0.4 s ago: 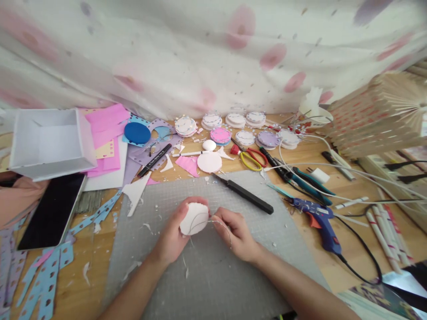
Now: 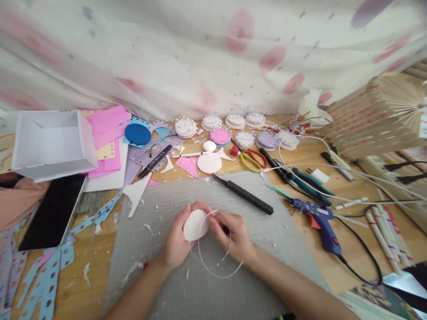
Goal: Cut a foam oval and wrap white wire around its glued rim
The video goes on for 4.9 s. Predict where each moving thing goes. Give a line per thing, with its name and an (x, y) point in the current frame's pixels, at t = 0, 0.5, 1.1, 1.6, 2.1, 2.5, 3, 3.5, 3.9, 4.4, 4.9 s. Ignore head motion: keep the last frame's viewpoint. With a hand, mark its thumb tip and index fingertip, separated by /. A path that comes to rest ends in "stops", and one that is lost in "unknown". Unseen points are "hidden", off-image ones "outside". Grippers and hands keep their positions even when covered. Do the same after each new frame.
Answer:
white foam oval: (196, 225) (194, 223) (193, 221) (188, 219) (188, 221) (190, 226) (195, 234) (194, 231) (195, 246) (196, 257) (196, 258)
thin white wire: (217, 212) (218, 210) (211, 214) (210, 217) (211, 220) (207, 212) (203, 217) (201, 212) (208, 217) (210, 225) (207, 224)
left hand: (193, 204)/(210, 214) (194, 204)/(202, 213) (186, 201)/(201, 207) (181, 200)/(196, 204) (183, 203)/(196, 208) (189, 206)/(200, 214) (197, 213)/(206, 218) (196, 212)/(204, 216) (206, 223)/(213, 239) (216, 227)/(225, 253) (216, 229)/(225, 257)
right hand: (210, 220)/(218, 235) (209, 221)/(218, 233) (211, 220)/(210, 232) (213, 223)/(213, 236) (210, 221)/(211, 234) (206, 225)/(206, 223) (204, 225)/(202, 224) (204, 225)/(200, 220) (205, 225)/(199, 212) (208, 233)/(198, 221) (209, 228)/(198, 224)

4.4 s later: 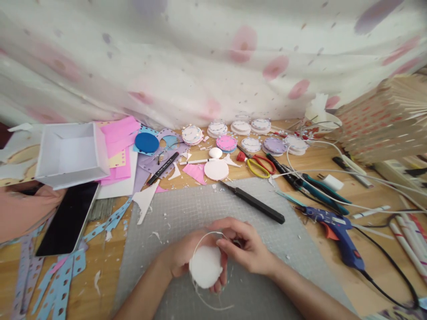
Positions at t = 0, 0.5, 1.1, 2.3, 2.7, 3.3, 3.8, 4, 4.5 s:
white foam oval: (206, 267) (206, 268) (199, 230) (188, 221) (203, 243) (202, 240) (202, 240) (202, 238) (201, 225)
thin white wire: (220, 234) (216, 232) (214, 230) (213, 229) (218, 226) (220, 228) (223, 231) (218, 227) (227, 239)
left hand: (226, 235)/(236, 263) (226, 238)/(236, 268) (200, 210)/(209, 219) (185, 201)/(202, 205) (204, 225)/(225, 233) (206, 231)/(221, 231) (206, 224)/(224, 230) (201, 213)/(221, 226) (190, 201)/(208, 207)
right hand: (218, 242)/(207, 229) (219, 236)/(207, 232) (236, 210)/(227, 202) (232, 217)/(226, 227) (227, 226)/(220, 235) (228, 227)/(219, 236) (229, 223)/(219, 231) (231, 219)/(223, 229) (221, 225)/(215, 218)

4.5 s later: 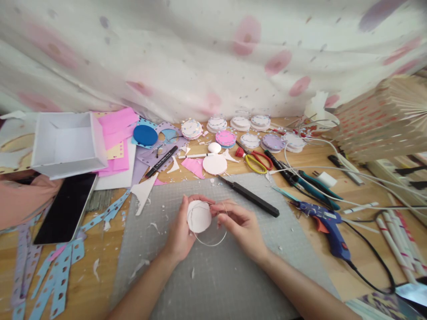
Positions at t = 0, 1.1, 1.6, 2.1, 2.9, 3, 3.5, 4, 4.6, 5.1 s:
white foam oval: (199, 216) (197, 218) (198, 221) (203, 221) (206, 222) (210, 217) (210, 220) (208, 225) stops
thin white wire: (223, 229) (225, 220) (227, 224) (212, 213) (218, 214) (221, 208) (231, 219) (232, 222) stops
left hand: (189, 193)/(206, 200) (190, 197)/(203, 203) (195, 200)/(205, 205) (200, 202)/(207, 205) (195, 204)/(209, 202) (195, 210)/(207, 197) (206, 232)/(208, 200) (205, 238)/(213, 204) (205, 237)/(211, 204) (207, 242)/(211, 203)
right hand: (219, 216)/(212, 209) (227, 206)/(220, 209) (219, 211)/(221, 217) (218, 212)/(219, 218) (217, 215)/(221, 221) (221, 210)/(225, 217) (221, 213)/(227, 220) (219, 217)/(223, 222) (219, 215)/(223, 221) (221, 213)/(225, 219)

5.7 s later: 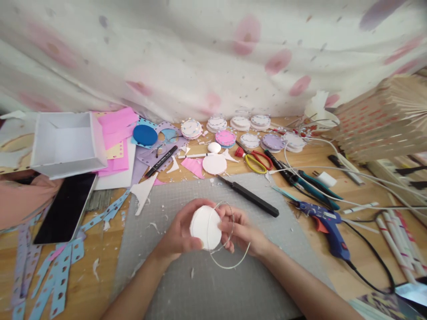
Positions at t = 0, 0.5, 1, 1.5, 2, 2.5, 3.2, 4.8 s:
white foam oval: (206, 228) (200, 243) (201, 246) (208, 238) (209, 236) (206, 223) (198, 216) (190, 208)
thin white wire: (228, 227) (214, 214) (218, 223) (227, 228) (227, 237) (223, 219) (226, 231) (231, 219)
left hand: (201, 246)/(212, 206) (183, 241)/(217, 229) (190, 254)/(218, 229) (200, 263)/(221, 218) (199, 269)/(217, 215) (199, 242)/(210, 205) (187, 224)/(202, 197) (182, 220)/(185, 190)
right hand: (218, 222)/(218, 223) (219, 230)/(219, 241) (215, 233)/(213, 238) (220, 217)/(216, 226) (218, 212)/(221, 228) (227, 202)/(215, 211) (228, 211)/(229, 222) unknown

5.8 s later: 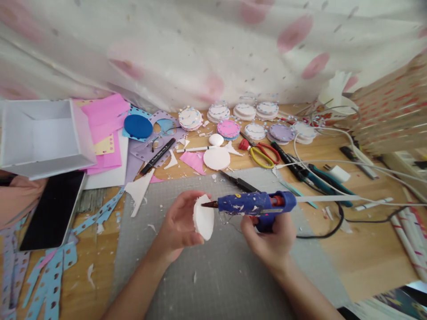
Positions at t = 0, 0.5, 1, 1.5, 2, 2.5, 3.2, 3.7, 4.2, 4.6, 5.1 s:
white foam oval: (204, 217) (204, 218) (205, 218) (205, 218) (204, 218) (201, 218) (195, 217) (192, 216) (188, 216) (185, 216) (184, 215)
blue hot glue gun: (260, 206) (260, 207) (262, 209) (262, 212) (261, 214) (260, 217) (258, 220) (260, 221) (259, 220) (259, 216) (260, 212)
left hand: (203, 238)/(202, 195) (204, 240)/(203, 196) (204, 241)/(203, 196) (204, 246)/(203, 197) (202, 247)/(202, 197) (199, 243)/(198, 198) (189, 242)/(191, 197) (183, 241)/(188, 195) (178, 239)/(184, 195) (172, 241)/(182, 194) (171, 238)/(182, 194)
right hand: (249, 213)/(257, 219) (249, 215)/(257, 218) (251, 216)/(258, 222) (253, 218)/(261, 226) (252, 219)/(260, 228) (252, 221)/(259, 229) (251, 221)/(256, 230) (252, 222)/(258, 232) (255, 221)/(258, 231) (255, 218)/(260, 229) (256, 215)/(261, 226)

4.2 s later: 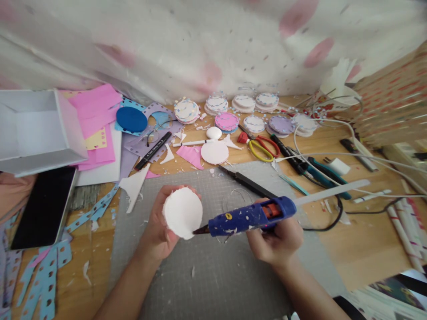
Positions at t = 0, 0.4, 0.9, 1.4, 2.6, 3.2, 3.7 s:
white foam oval: (183, 212) (180, 212) (178, 212) (179, 213) (171, 201) (171, 201) (155, 223)
thin white wire: (234, 199) (234, 199) (234, 199) (234, 199) (234, 199) (234, 199) (244, 256)
blue hot glue gun: (258, 216) (257, 212) (258, 208) (260, 205) (353, 216) (361, 238) (361, 238)
left hand: (172, 238)/(179, 191) (165, 239)/(177, 190) (164, 236)/(177, 190) (160, 236)/(179, 190) (153, 195)/(171, 187) (153, 196)/(172, 185) (129, 212)/(175, 203)
right hand: (253, 216)/(256, 226) (253, 213)/(258, 224) (254, 210)/(259, 221) (255, 207)/(260, 219) (318, 219)/(337, 226) (224, 221)/(232, 209) (245, 232)/(229, 230)

